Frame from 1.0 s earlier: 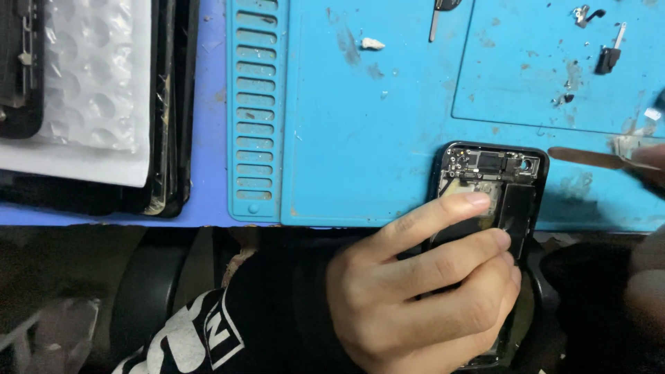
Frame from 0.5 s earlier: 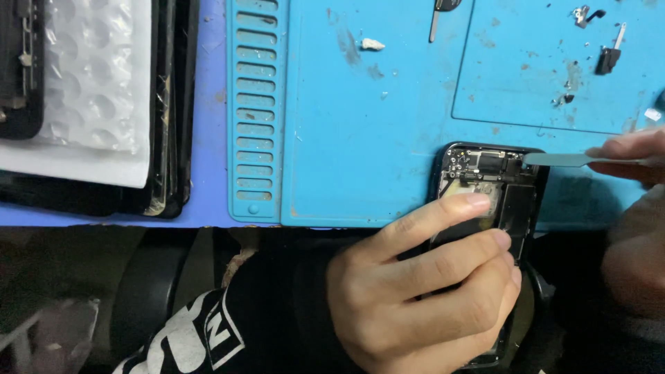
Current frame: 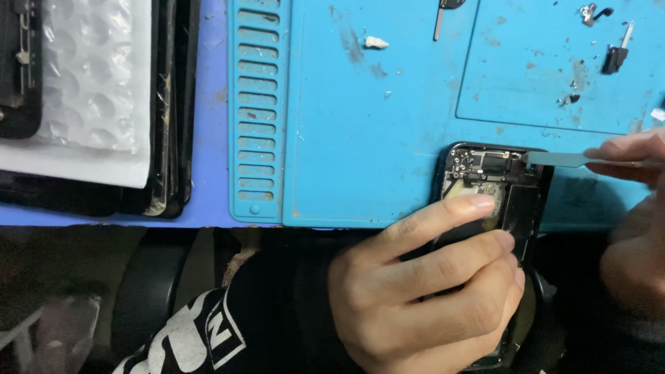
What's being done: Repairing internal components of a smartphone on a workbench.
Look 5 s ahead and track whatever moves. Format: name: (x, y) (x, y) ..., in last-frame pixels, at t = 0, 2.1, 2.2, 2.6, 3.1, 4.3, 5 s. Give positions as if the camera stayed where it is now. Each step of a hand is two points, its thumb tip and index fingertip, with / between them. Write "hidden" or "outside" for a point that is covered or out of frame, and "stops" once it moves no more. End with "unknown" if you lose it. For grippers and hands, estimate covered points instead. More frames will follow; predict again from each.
opened black smartphone: (484, 255) (523, 289) (524, 291) (520, 287) (523, 289) (516, 293) (500, 266)
metal pry blade tool: (608, 160) hidden outside outside outside hidden hidden
left hand: (482, 279)/(494, 286) (536, 319)/(580, 299) (536, 321)/(579, 301) (527, 318)/(579, 297) (520, 315)/(581, 304) (530, 329)/(568, 312) (512, 282)/(541, 291)

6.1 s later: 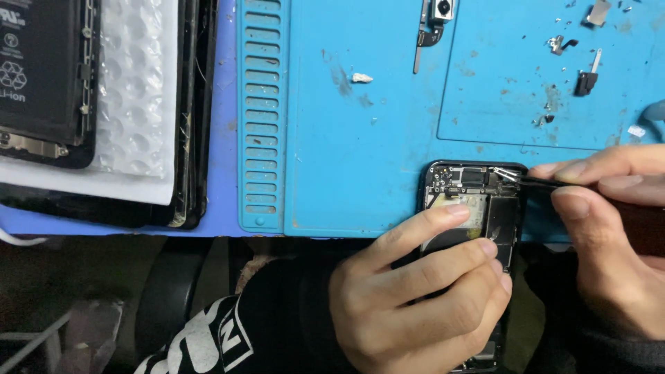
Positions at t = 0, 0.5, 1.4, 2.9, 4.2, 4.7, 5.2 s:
black curved tweezers: (582, 188) (589, 190) (591, 189) outside (662, 50) (654, 52) (652, 50)
right hand: (575, 199)/(611, 195) (575, 202)/(610, 196) (578, 202)/(603, 201) outside/(657, 109) (643, 78)/(630, 94) (624, 78)/(624, 78) (612, 75)/(625, 67)

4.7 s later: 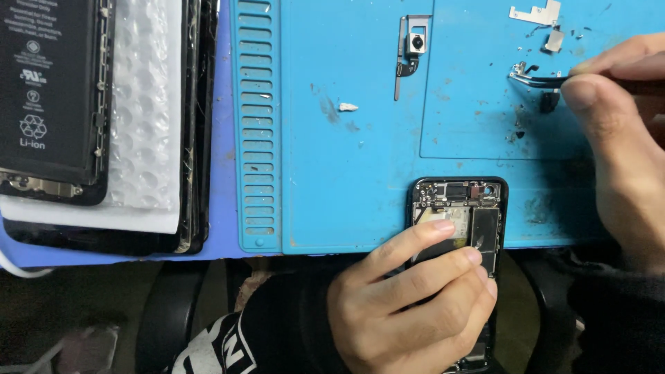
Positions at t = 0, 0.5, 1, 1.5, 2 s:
black curved tweezers: (592, 84) (587, 85) (592, 93) (595, 159) (590, 169)
left hand: (468, 289)/(489, 295) (470, 286)/(488, 292) (469, 290)/(488, 292) (466, 311)/(488, 301) (465, 309)/(487, 300)
right hand: (583, 96)/(584, 96) (572, 94)/(582, 87) (570, 112)/(580, 105) (520, 134)/(558, 100) (512, 143)/(553, 106)

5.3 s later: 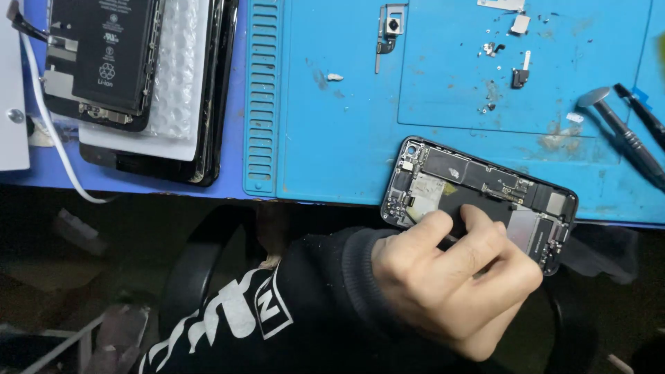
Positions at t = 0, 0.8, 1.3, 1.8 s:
opened black smartphone: (479, 205) (444, 174) (446, 167) (409, 145)
left hand: (487, 249)/(472, 251) (396, 212)/(407, 202) (409, 215)/(425, 208) (407, 206)/(345, 83)
right hand: (497, 315)/(491, 316) (413, 214)/(442, 204) (445, 218)/(444, 222) (506, 200)/(512, 188)

